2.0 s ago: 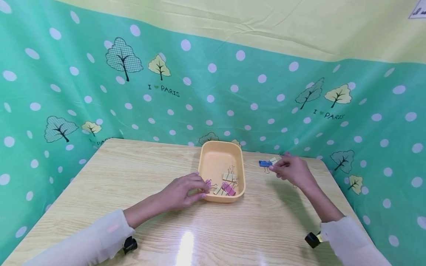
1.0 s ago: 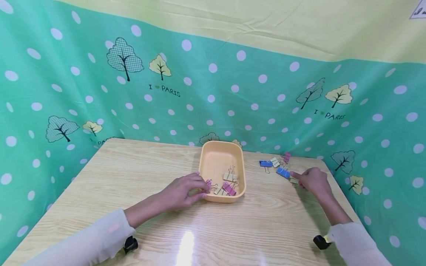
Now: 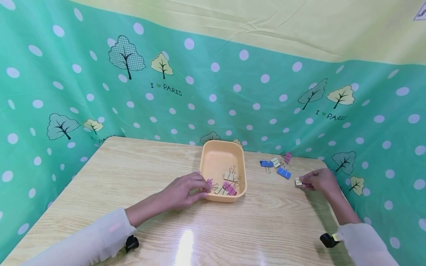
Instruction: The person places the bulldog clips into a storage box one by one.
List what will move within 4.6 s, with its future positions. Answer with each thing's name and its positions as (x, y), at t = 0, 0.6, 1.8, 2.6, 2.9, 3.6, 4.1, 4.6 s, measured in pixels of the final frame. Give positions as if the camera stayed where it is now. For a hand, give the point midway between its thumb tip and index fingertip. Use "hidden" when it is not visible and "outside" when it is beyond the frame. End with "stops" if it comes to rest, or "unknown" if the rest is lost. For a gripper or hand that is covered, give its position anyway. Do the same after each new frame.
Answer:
pale yellow bulldog clip: (298, 182) (288, 170) (255, 161) (228, 166) (222, 168) (217, 178) stops
right hand: (302, 180) (292, 168) (255, 159) (227, 165) (220, 167) (220, 170) (237, 164) (264, 157)

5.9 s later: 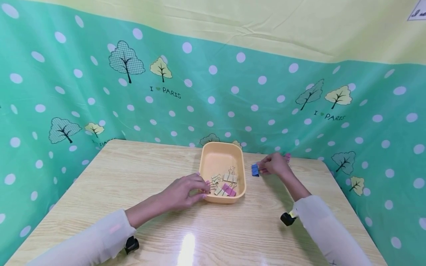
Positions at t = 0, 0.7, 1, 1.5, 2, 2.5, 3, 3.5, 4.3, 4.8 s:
blue bulldog clip: (255, 170) (255, 166) (251, 161) (239, 155) (222, 159) (211, 165) (208, 174) stops
right hand: (259, 167) (257, 164) (254, 158) (240, 153) (223, 157) (211, 162) (211, 164) (229, 162) (275, 163) (291, 171)

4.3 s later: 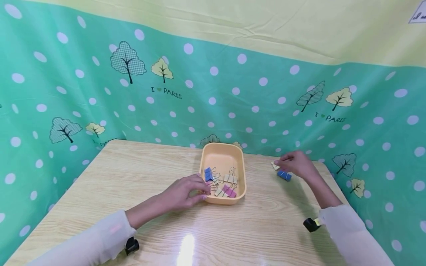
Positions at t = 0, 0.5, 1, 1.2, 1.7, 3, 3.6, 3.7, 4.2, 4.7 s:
blue bulldog clip: (284, 175) (284, 175) (283, 175) (281, 176) (280, 176) (247, 158) (226, 163) (225, 163) (217, 170) (217, 170)
right hand: (276, 164) (292, 172) (284, 170) (283, 172) (283, 172) (246, 152) (223, 157) (222, 158) (220, 162) (236, 158)

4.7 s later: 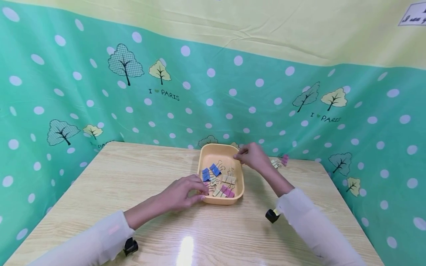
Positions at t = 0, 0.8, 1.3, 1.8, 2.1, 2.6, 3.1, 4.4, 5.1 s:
pale yellow bulldog clip: (274, 165) (274, 165) (272, 165) (264, 167) (259, 167) (252, 153) (232, 154) (223, 160) (223, 160)
right hand: (233, 158) (274, 160) (278, 164) (265, 165) (259, 163) (252, 150) (231, 150) (251, 152) (279, 151)

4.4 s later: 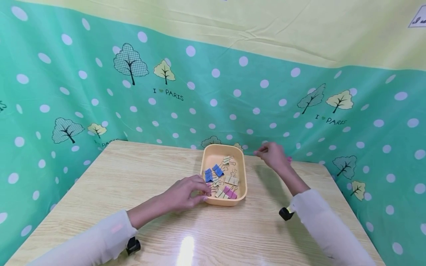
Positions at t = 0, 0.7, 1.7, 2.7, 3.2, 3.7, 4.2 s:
pink bulldog clip: (290, 160) hidden hidden (292, 176) (271, 162) (241, 156) (231, 170)
right hand: (255, 153) (283, 153) (288, 168) (292, 173) (268, 159) (237, 154) (230, 158)

